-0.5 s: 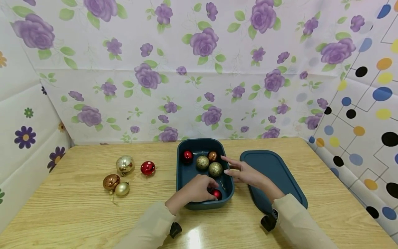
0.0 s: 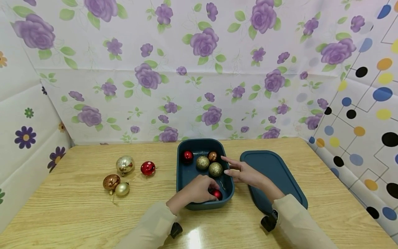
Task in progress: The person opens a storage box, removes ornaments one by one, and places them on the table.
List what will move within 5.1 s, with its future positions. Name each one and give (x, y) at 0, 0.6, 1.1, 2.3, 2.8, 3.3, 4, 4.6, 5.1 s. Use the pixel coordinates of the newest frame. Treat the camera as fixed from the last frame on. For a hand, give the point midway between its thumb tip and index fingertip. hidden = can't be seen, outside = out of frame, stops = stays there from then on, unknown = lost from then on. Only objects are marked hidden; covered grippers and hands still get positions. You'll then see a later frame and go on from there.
matte red ball ornament: (216, 194) (217, 195) (208, 181) (145, 170) (142, 179) (143, 182) stops
left hand: (216, 193) (217, 193) (207, 180) (149, 167) (143, 176) (145, 179) (144, 179) (146, 173) (165, 161)

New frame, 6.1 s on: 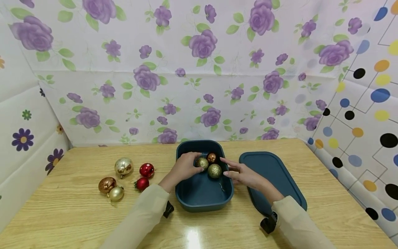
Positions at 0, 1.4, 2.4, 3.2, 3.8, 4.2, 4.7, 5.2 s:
gold glitter ball ornament: (202, 164) (203, 165) (159, 162) (131, 173) (129, 178) stops
left hand: (201, 160) (201, 161) (157, 160) (129, 170) (127, 175) (127, 176) (126, 177) (127, 173)

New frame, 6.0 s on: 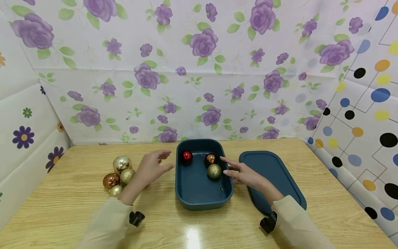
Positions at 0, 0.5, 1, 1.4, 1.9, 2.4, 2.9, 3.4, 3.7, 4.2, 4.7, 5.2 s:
gold glitter ball ornament: (214, 171) (214, 171) (215, 172) (216, 177) (216, 177) (203, 166) (178, 161) (160, 171) (157, 179) (157, 184) (157, 184) (162, 184)
left hand: (172, 157) (205, 163) (214, 170) (215, 174) (214, 174) (201, 165) (176, 158) (157, 169) (155, 177) (154, 182) (154, 182) (154, 177)

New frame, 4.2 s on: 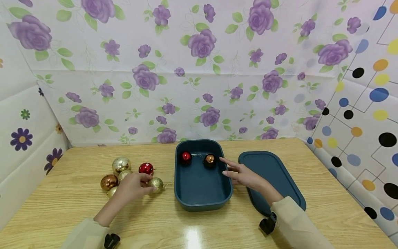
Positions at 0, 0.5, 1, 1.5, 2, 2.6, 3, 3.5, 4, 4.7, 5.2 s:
shiny copper ball ornament: (210, 160) (210, 160) (210, 160) (210, 160) (210, 160) (210, 160) (212, 160) (214, 168) (215, 169) (201, 164) (170, 163)
left hand: (153, 183) (153, 183) (153, 178) (164, 167) (189, 159) (208, 161) (209, 162) (211, 167) (212, 169) (198, 163) (169, 163)

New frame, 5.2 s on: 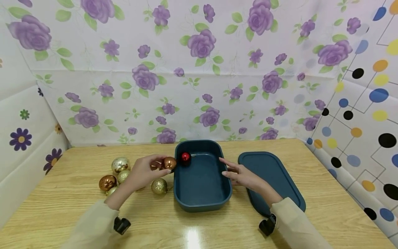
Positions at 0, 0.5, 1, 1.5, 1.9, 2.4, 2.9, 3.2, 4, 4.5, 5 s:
shiny copper ball ornament: (169, 163) (146, 177) (142, 189) (142, 192) (142, 192) (139, 197) stops
left hand: (168, 163) (146, 175) (141, 187) (141, 190) (141, 190) (142, 184) (158, 169) (173, 158) (189, 154) (185, 158) (186, 158)

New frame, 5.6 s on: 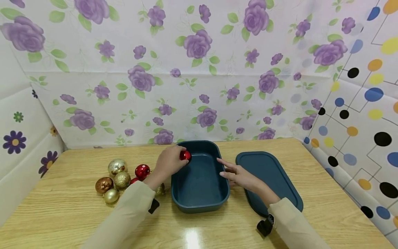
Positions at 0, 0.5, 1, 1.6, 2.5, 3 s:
shiny red ball ornament: (185, 156) (169, 153) (137, 154) (103, 157) (95, 171) (96, 171)
left hand: (185, 155) (169, 152) (137, 152) (103, 153) (94, 166) (94, 167)

